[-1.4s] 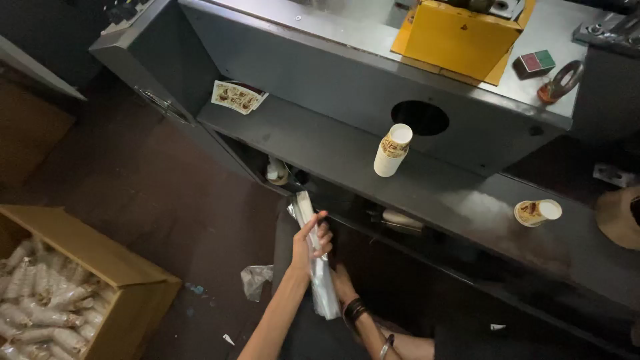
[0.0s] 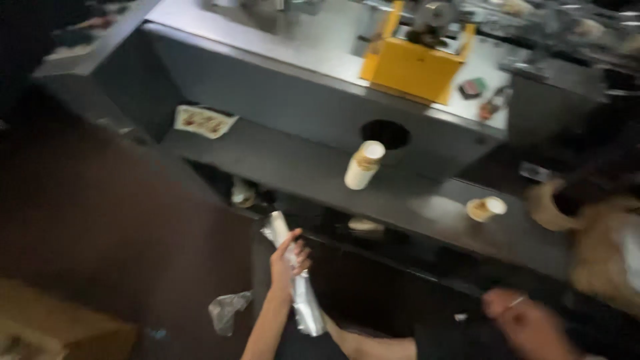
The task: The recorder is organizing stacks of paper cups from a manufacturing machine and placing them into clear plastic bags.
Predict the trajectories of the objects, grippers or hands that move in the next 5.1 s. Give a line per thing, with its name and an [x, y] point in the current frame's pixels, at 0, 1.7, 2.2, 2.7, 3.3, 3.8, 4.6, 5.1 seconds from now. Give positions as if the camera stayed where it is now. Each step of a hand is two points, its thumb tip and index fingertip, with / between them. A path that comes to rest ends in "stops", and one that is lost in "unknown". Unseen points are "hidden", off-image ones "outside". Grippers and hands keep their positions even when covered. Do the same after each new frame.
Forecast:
bundle of clear plastic bags: [296, 275] [290, 298] [286, 287] [340, 335] [320, 300] stops
long stack of paper cups: hidden [463, 303] [354, 292] [436, 267] [410, 159] [385, 167] [381, 157] [375, 160]
left hand: [289, 237]/[299, 232] [286, 261]/[301, 246] [299, 260]/[302, 241] [350, 286]/[375, 304] [322, 262]/[334, 263] [329, 267]/[338, 267] stops
right hand: [498, 309]/[493, 300] [388, 344]/[398, 321] [401, 333]/[426, 302] [368, 298]/[376, 278] [370, 195]/[393, 172] [354, 196]/[368, 167] [348, 189]/[365, 173] [350, 187]/[365, 172]

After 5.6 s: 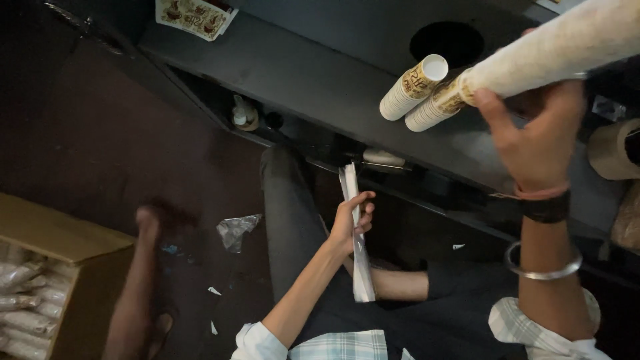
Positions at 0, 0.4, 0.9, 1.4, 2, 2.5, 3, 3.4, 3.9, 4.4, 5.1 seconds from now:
bundle of clear plastic bags: [356, 234] [357, 235] [359, 233] [360, 233] [357, 233] [361, 245] [404, 245] [399, 252] [407, 258] [383, 262] [395, 266]
long stack of paper cups: [545, 55] [513, 121] [495, 106] [543, 90] [593, 154] [602, 164] stops
clear plastic bag: hidden hidden hidden hidden hidden hidden hidden hidden [436, 247] [453, 246] [439, 287]
left hand: [364, 195]/[372, 196] [365, 196]/[372, 197] [365, 194]/[372, 195] [365, 194]/[371, 195] [364, 196]/[371, 196] [374, 209]/[378, 207] [422, 256]/[417, 238] [429, 244]/[420, 243] [425, 252]/[420, 251] [415, 262]/[409, 249] [417, 244]/[416, 250]
right hand: [482, 97]/[527, 51] [493, 135]/[531, 106] [476, 123]/[509, 85] [502, 116]/[550, 70] [546, 160]/[593, 142] [530, 194]/[585, 190] [433, 236]/[428, 251] [437, 239]/[431, 240] [445, 231]/[440, 224] [498, 233]/[489, 231] [443, 243]/[428, 249]

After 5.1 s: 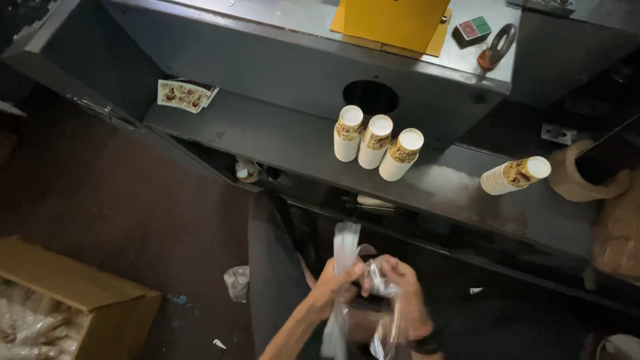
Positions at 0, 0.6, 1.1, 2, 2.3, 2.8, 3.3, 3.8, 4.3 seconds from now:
bundle of clear plastic bags: [341, 285] [335, 322] [390, 198] [338, 290] [339, 285] [334, 277] [329, 271] [347, 257] [354, 261]
short stack of paper cups: [401, 155] [401, 155] [415, 156] [351, 311] [351, 309] hidden hidden hidden hidden
clear plastic bag: [385, 305] [380, 319] [430, 187] [354, 306] [352, 304] hidden hidden hidden hidden
left hand: [359, 263]/[363, 270] [363, 318]/[366, 316] [401, 158]/[406, 159] [368, 278]/[371, 271] [365, 267]/[368, 260] [297, 271]/[295, 259] [351, 268]/[364, 223] [375, 249]/[374, 248] [380, 260]/[376, 239]
right hand: [387, 261]/[375, 268] [370, 324]/[368, 325] [430, 130]/[430, 122] [395, 257]/[380, 261] [368, 267]/[364, 255] [368, 246]/[357, 233] [364, 257]/[362, 248] [401, 243]/[404, 230] [403, 242]/[402, 232]

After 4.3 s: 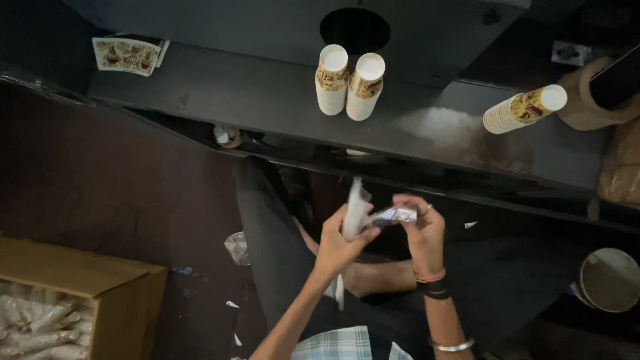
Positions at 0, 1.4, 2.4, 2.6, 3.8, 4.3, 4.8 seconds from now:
bundle of clear plastic bags: [347, 235] [337, 255] [344, 254] [346, 252] [293, 160] [336, 240] [329, 275]
short stack of paper cups: [365, 87] [365, 87] [365, 87] [365, 87] [346, 106] [351, 247] [365, 278]
clear plastic bag: [392, 216] [369, 285] [383, 285] [386, 282] [352, 156] [341, 258] [359, 283]
left hand: [375, 231]/[368, 208] [357, 230]/[355, 235] [364, 228]/[365, 234] [365, 230]/[366, 236] [297, 119]/[310, 118] [356, 222]/[360, 218] [353, 260]/[360, 251]
right hand: [399, 209]/[396, 197] [578, 126]/[615, 109] [449, 207]/[445, 195] [386, 234]/[378, 234] [328, 79]/[337, 64] [377, 205]/[362, 210] [390, 217]/[374, 215]

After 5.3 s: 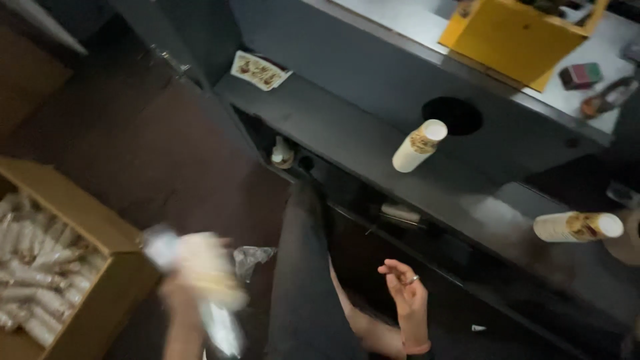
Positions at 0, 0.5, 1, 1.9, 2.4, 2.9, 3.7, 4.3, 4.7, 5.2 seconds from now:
bundle of clear plastic bags: [192, 290] [316, 266] [347, 268] [356, 271] [370, 272] [369, 274] [367, 262] [362, 260] [366, 268] [364, 266]
medium stack of paper cups: hidden hidden hidden [399, 278] [419, 276] [425, 264] [423, 267] [469, 275] [450, 272] [410, 272]
single printed paper cup: hidden hidden hidden hidden hidden hidden hidden [420, 260] [407, 254] [409, 245]
left hand: [193, 264]/[204, 267] [315, 227]/[332, 224] [357, 231]/[368, 232] [368, 253]/[385, 235] [384, 257]/[402, 270] [397, 278]/[401, 253] [391, 264]/[396, 254] [378, 257]/[391, 255] [387, 273]/[404, 263] [382, 264]/[402, 253]
right hand: [390, 272]/[384, 261] [509, 295]/[504, 283] unknown

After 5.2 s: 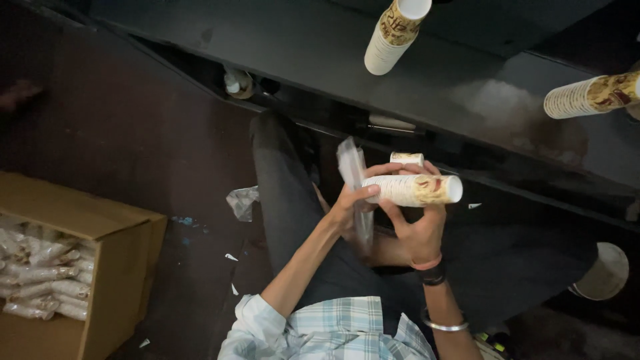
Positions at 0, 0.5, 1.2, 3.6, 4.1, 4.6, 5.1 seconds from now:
bundle of clear plastic bags: [357, 195] [354, 200] [349, 199] [358, 199] [353, 204] [362, 212] [358, 202]
long stack of paper cups: [592, 95] [592, 95] [592, 95] [592, 95] [592, 95] [592, 95] [606, 78]
medium stack of paper cups: [412, 190] [400, 195] [385, 181] [385, 175] [391, 176] [469, 170] outside
single printed paper cup: [406, 159] [407, 173] [443, 181] hidden hidden hidden hidden
left hand: [377, 191]/[398, 167] [367, 191]/[393, 181] [354, 181]/[382, 172] [360, 174]/[389, 163] [355, 169]/[383, 163] [373, 172]/[397, 188] [373, 167]/[392, 166]
right hand: [382, 202]/[409, 170] [401, 188]/[414, 155] [431, 179]/[444, 166] unknown

